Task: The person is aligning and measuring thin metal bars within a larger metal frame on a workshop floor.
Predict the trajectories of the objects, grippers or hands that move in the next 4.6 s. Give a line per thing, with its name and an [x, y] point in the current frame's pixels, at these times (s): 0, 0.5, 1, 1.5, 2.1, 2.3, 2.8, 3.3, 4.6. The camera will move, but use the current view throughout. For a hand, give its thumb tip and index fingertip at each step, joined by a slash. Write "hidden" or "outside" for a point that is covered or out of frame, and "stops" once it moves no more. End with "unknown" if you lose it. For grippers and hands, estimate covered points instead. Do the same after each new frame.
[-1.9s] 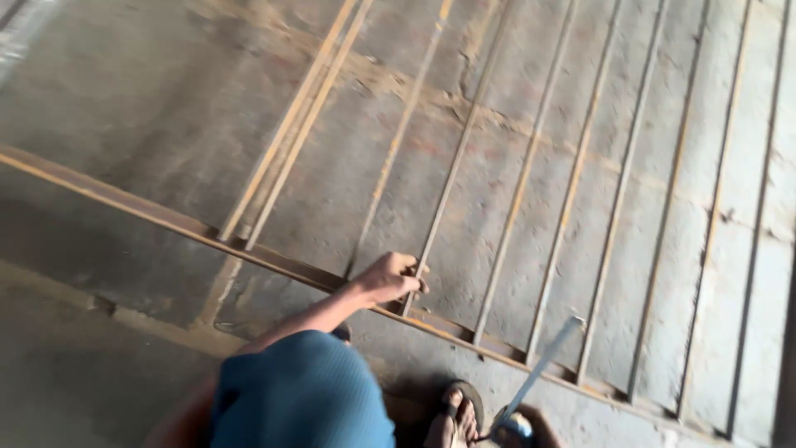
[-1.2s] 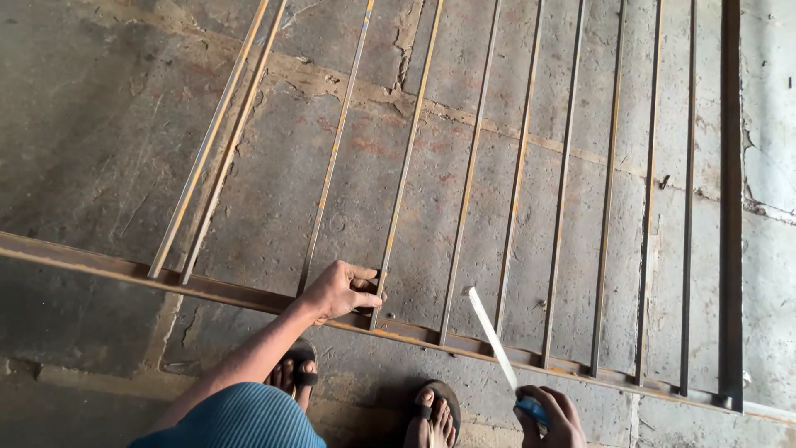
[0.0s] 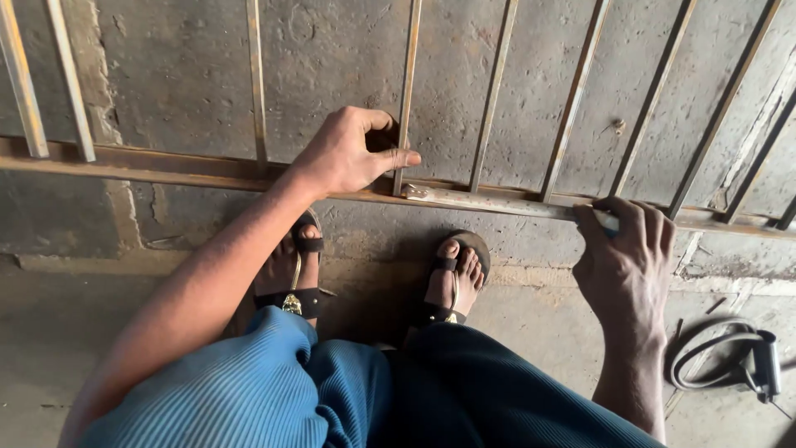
blue tape measure: [604, 220] [603, 221] [603, 219] [594, 220] [567, 226] [554, 228] [558, 241] stops
thin square metal bar: [407, 95] [418, 106] [415, 104] outside stops
thin square metal bar: [257, 85] [257, 85] [257, 85] [257, 85] outside hidden hidden hidden outside
left hand: [417, 161]/[397, 148] [406, 161]/[406, 156] [410, 163]/[408, 155] [256, 100]/[241, 66] [344, 159]/[345, 152] [324, 131]/[439, 54] unknown
right hand: [590, 233]/[579, 210] [593, 242]/[575, 209] [592, 243]/[577, 208] [580, 226]/[572, 207] [552, 235]/[547, 209] [554, 236]/[553, 210] [554, 250]/[553, 223] [551, 251]/[549, 223] [548, 249]/[547, 226]

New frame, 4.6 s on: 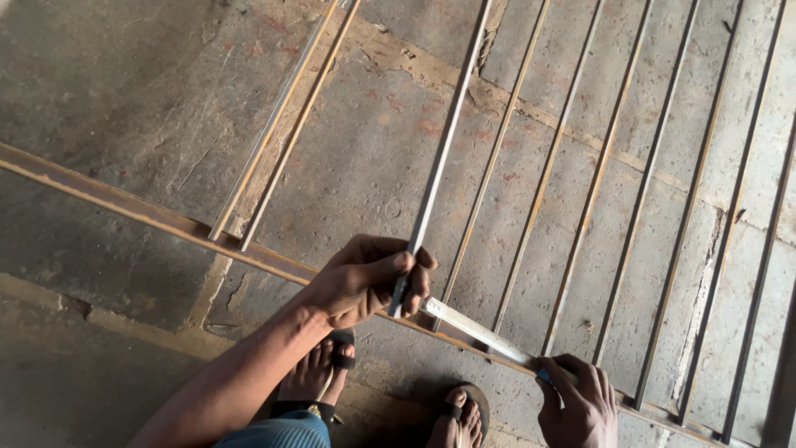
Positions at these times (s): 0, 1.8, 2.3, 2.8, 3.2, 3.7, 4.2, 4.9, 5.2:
blue tape measure: [547, 375] hidden hidden [558, 409] [559, 410] [583, 424] [590, 426] [567, 424] [544, 414]
thin square metal bar: [490, 164] [514, 94] [541, 95] [524, 121] [483, 99] stops
thin square metal bar: [442, 156] [494, 75] [527, 40] [513, 88] [462, 77] stops
thin square metal bar: [546, 172] [546, 172] [546, 172] [546, 172] [546, 172] [597, 152] [736, 138] [582, 147] [529, 132]
left hand: [404, 261]/[429, 265] [469, 258]/[450, 259] [476, 174]/[534, 223] [520, 176]/[516, 198] [424, 221]/[411, 218] [519, 320]/[522, 317] [743, 272]/outside [508, 310]/[501, 314] [447, 300]/[443, 301]

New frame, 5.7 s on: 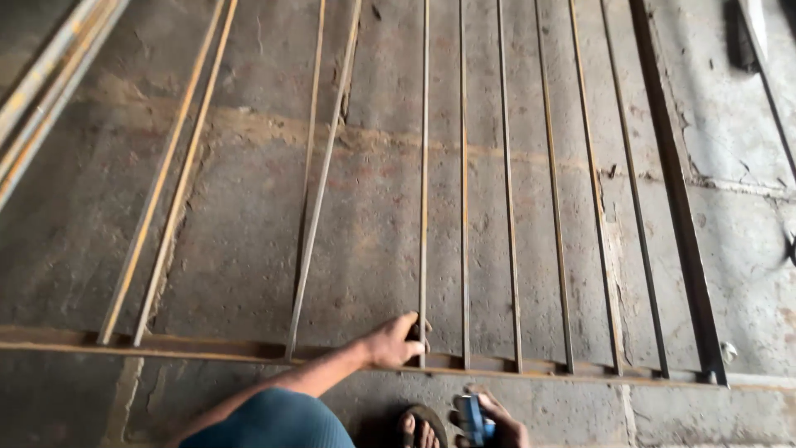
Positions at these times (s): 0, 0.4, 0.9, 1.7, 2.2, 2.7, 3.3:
blue tape measure: [471, 418] [465, 389] [513, 377] [562, 343] [538, 351] stops
thin square metal bar: [424, 183] [416, 208] [416, 208] [416, 208] [415, 297] [413, 295] [417, 289]
left hand: [420, 350]/[423, 333] [434, 381]/[439, 362] [433, 400]/[432, 380] [415, 352]/[412, 334] stops
right hand: [468, 434]/[466, 414] [460, 393]/[461, 368] [510, 391]/[500, 374] [562, 354]/[543, 344] [550, 373]/[517, 346] [548, 373]/[515, 346] [552, 374]/[517, 353]

